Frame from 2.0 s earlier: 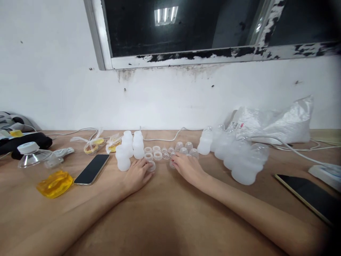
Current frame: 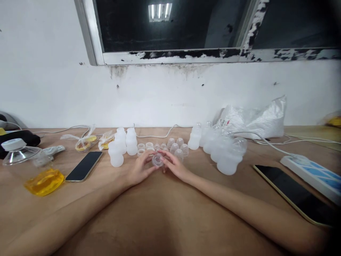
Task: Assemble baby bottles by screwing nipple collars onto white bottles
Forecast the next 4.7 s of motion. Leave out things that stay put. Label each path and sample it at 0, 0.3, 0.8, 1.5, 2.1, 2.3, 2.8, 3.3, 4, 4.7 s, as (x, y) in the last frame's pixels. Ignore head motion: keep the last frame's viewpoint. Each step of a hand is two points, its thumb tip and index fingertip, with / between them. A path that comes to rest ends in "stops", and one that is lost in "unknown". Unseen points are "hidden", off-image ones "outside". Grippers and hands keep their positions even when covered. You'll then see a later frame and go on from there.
translucent screw collar: (157, 161) (158, 161) (158, 162) (156, 161) (157, 161) (157, 162) (157, 163) (157, 159) (155, 153) (154, 169)
clear silicone nipple: (158, 161) (159, 162) (158, 163) (157, 162) (157, 161) (158, 162) (157, 163) (158, 160) (155, 153) (154, 169)
purple banknotes: hidden hidden (175, 203) (175, 203) (175, 203) (175, 203) (175, 203) (175, 203) (175, 203) (180, 208)
right hand: (161, 159)/(157, 152) (159, 161)/(156, 155) (159, 161)/(156, 159) (159, 164)/(155, 160) (158, 159)/(154, 156) (157, 159)/(153, 158) (157, 158)/(152, 158) (157, 161)/(155, 154) (161, 159)/(153, 152) (156, 166)/(152, 163)

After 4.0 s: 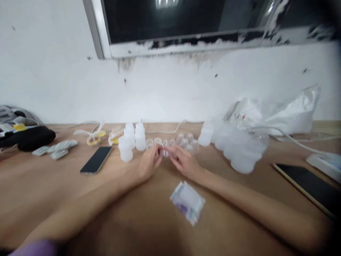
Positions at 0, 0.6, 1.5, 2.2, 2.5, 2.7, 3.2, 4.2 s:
translucent screw collar: (166, 153) (164, 169) (165, 167) (169, 158) (169, 158) stops
clear silicone nipple: (166, 153) (164, 169) (165, 166) (169, 156) (169, 155) (169, 155) (169, 156) (169, 158)
purple banknotes: (188, 202) (193, 210) hidden (63, 181) stops
left hand: (161, 157)/(163, 155) (193, 212)/(195, 186) (76, 159)/(74, 152) (168, 159)/(168, 155) (164, 160)/(164, 157) stops
right hand: (172, 159)/(164, 152) (166, 166)/(161, 163) (166, 165)/(162, 164) (172, 158)/(167, 152) (172, 160)/(170, 152) (173, 160)/(171, 157) (172, 160)/(172, 159) (169, 160)/(168, 153)

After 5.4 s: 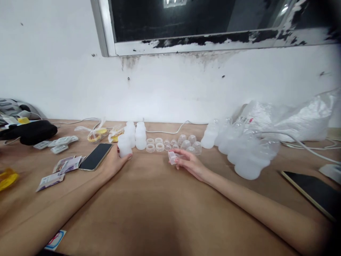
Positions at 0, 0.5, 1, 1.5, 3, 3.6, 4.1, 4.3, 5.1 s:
translucent screw collar: (172, 158) (175, 155) (174, 157) (173, 158) (171, 162) stops
clear silicone nipple: (176, 157) (180, 155) (181, 158) (180, 159) (178, 162) (177, 163) stops
white baby bottle: (125, 146) (153, 153) (156, 158) (157, 158) (158, 163) stops
left hand: (131, 154)/(123, 146) (152, 160)/(151, 147) (154, 165)/(155, 152) (157, 164)/(159, 154) (156, 165)/(158, 156) (158, 173)/(159, 154) (159, 170)/(160, 153) (158, 167)/(159, 155) (160, 169)/(159, 159)
right hand: (174, 160)/(170, 152) (178, 161)/(177, 150) (176, 164)/(175, 152) (176, 167)/(173, 153) (173, 168)/(172, 158) (173, 169)/(172, 159) (173, 169)/(172, 159) (173, 170)/(172, 159) (170, 161)/(170, 163)

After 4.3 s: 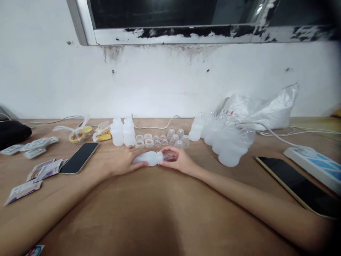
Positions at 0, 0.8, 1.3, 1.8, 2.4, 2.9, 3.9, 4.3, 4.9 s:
translucent screw collar: (160, 158) (161, 159) (157, 151) (157, 150) (154, 145) (157, 149) (158, 157) (171, 141) (211, 124)
clear silicone nipple: (166, 157) (166, 160) (163, 149) (163, 149) (159, 143) (163, 148) hidden hidden hidden
white baby bottle: (147, 159) (149, 159) (146, 153) (145, 152) (142, 149) (143, 153) (146, 160) (159, 150) (207, 136)
clear dome cap: (179, 144) (179, 144) (178, 148) (178, 151) (168, 141) (165, 148) (167, 156) (180, 135) (214, 118)
left hand: (147, 163)/(147, 151) (149, 165)/(148, 155) (146, 160)/(143, 149) (146, 159)/(142, 148) (144, 156)/(140, 146) (145, 160)/(143, 147) (149, 168)/(149, 154) (150, 170)/(150, 148) (148, 162)/(149, 155)
right hand: (162, 164)/(161, 153) (158, 156)/(159, 158) (176, 141)/(178, 135) (176, 150)/(177, 145) (171, 144)/(169, 136) (166, 152)/(163, 143) (159, 166)/(156, 153) (173, 145)/(172, 128) (203, 125)/(215, 121)

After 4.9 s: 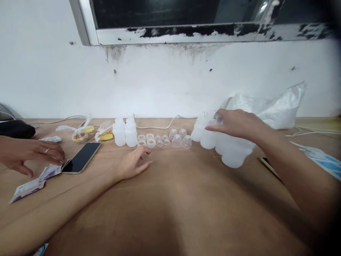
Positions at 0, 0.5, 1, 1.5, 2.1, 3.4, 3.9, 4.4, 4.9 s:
left hand: (150, 162)/(151, 155) (150, 163)/(151, 154) (150, 164)/(151, 155) (150, 164)/(152, 157) (152, 185)/(161, 161) (152, 185)/(160, 160) (151, 150)/(151, 143) (151, 148)/(153, 145) (153, 153)/(154, 143)
right hand: (206, 125)/(219, 121) (206, 128)/(215, 119) (208, 126)/(216, 119) (208, 125)/(217, 118) (165, 178)/(159, 157) unknown

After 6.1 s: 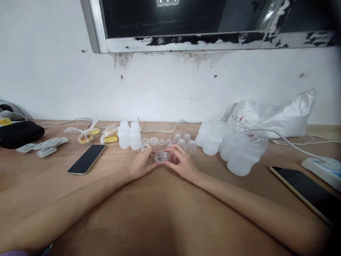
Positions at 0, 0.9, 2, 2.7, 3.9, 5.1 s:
clear silicone nipple: (168, 157) (162, 161) (160, 157) (162, 157) (161, 160) (163, 156)
left hand: (161, 163)/(158, 155) (161, 161)/(160, 154) (162, 158)/(156, 153) (162, 156)/(158, 154) (161, 153)/(159, 156) (161, 153)/(161, 154)
right hand: (165, 162)/(163, 153) (162, 157)/(161, 153) (163, 157)/(165, 154) (161, 155)/(165, 154) (162, 153)/(165, 156) (163, 152)/(166, 151)

